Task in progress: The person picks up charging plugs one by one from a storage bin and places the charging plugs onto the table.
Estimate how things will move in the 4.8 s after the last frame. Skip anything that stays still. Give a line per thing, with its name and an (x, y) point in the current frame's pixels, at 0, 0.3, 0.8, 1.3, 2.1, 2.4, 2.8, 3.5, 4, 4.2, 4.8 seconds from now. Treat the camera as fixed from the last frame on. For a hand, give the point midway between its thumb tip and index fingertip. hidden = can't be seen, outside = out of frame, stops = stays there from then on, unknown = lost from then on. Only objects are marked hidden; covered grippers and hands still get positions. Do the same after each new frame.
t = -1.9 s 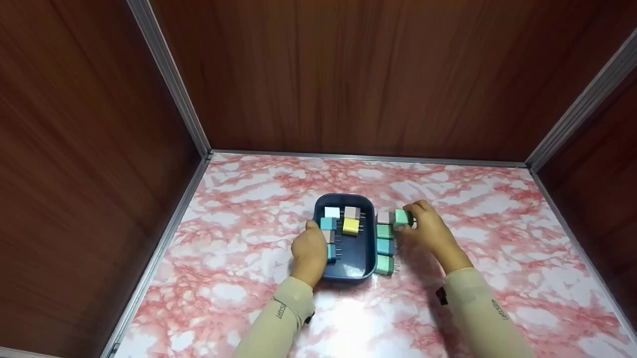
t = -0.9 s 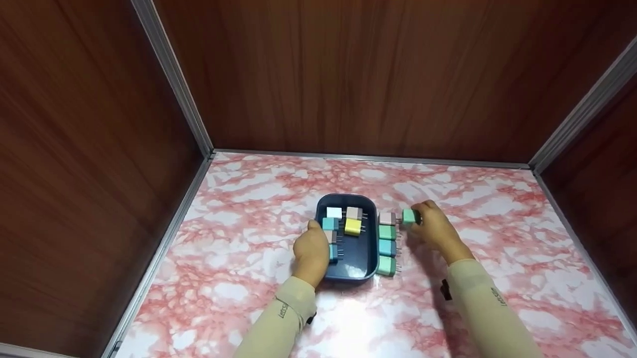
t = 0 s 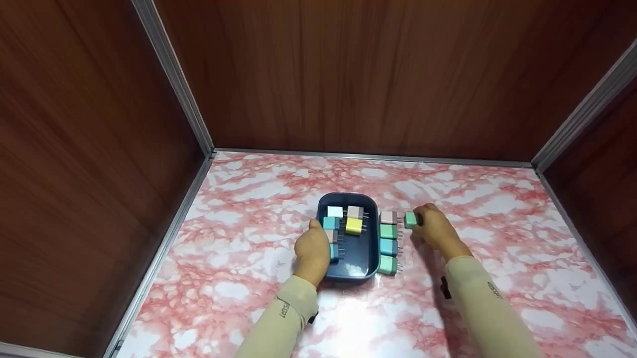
right hand: (418, 216) (419, 216) (421, 207) (401, 196) (360, 223) (350, 235) (344, 241) (342, 247) stops

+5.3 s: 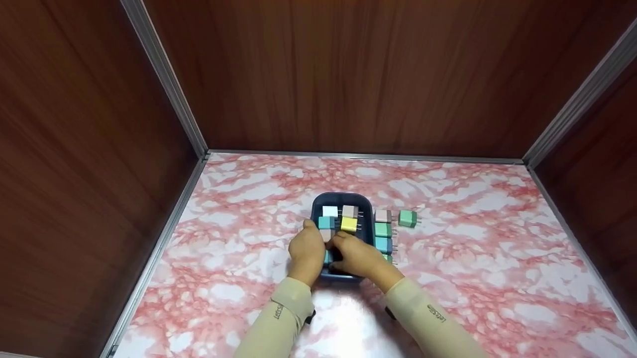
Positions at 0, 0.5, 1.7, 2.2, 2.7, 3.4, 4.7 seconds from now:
blue charging plug: (328, 257) (328, 257) (332, 255) (340, 252) (351, 246) (369, 237) (393, 230)
right hand: (333, 253) (332, 253) (344, 251) (349, 248) (360, 242) (378, 233) (400, 227)

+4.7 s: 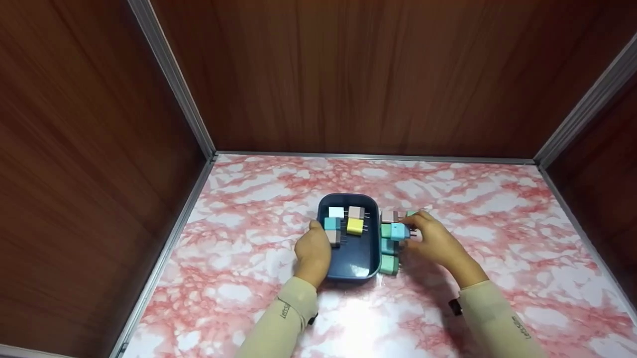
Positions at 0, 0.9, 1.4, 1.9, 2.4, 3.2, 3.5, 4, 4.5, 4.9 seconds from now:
blue charging plug: (399, 232) (413, 231) stops
right hand: (406, 228) (424, 226) (426, 227) (424, 228) (423, 229) (422, 227) (420, 223) (408, 224) (393, 221) (376, 225)

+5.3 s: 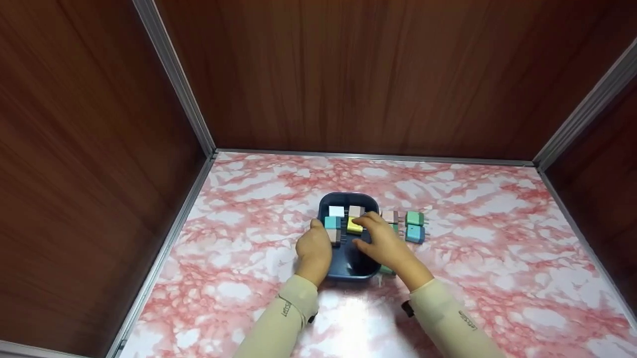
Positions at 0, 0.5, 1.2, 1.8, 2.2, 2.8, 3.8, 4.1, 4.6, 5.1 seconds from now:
pink charging plug: (333, 236) (333, 236) (332, 235) (333, 237) (334, 240) (336, 239) (353, 234) (357, 235) (367, 236) (377, 234)
right hand: (357, 227) (347, 228) (341, 232) (344, 240) (346, 240) (347, 239) (361, 232) (365, 232) (374, 233) (384, 231)

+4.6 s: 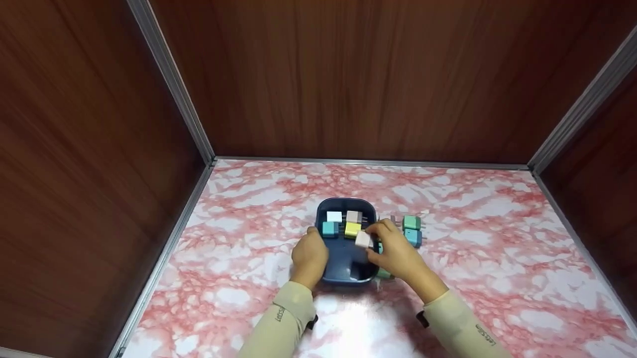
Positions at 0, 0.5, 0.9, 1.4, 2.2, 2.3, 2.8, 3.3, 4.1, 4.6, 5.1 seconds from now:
pink charging plug: (364, 240) (374, 238) (381, 238) (389, 238) (399, 240) (401, 241) (407, 244) (411, 247) (412, 251) stops
right hand: (371, 237) (380, 235) (388, 235) (396, 234) (406, 237) (407, 237) (412, 240) (419, 244) stops

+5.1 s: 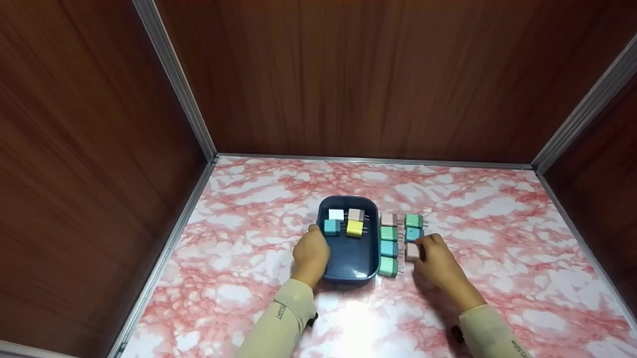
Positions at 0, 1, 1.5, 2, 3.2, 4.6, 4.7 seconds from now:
right hand: (422, 247) (422, 248) (421, 248) (418, 241) (378, 225) (359, 228) (359, 228)

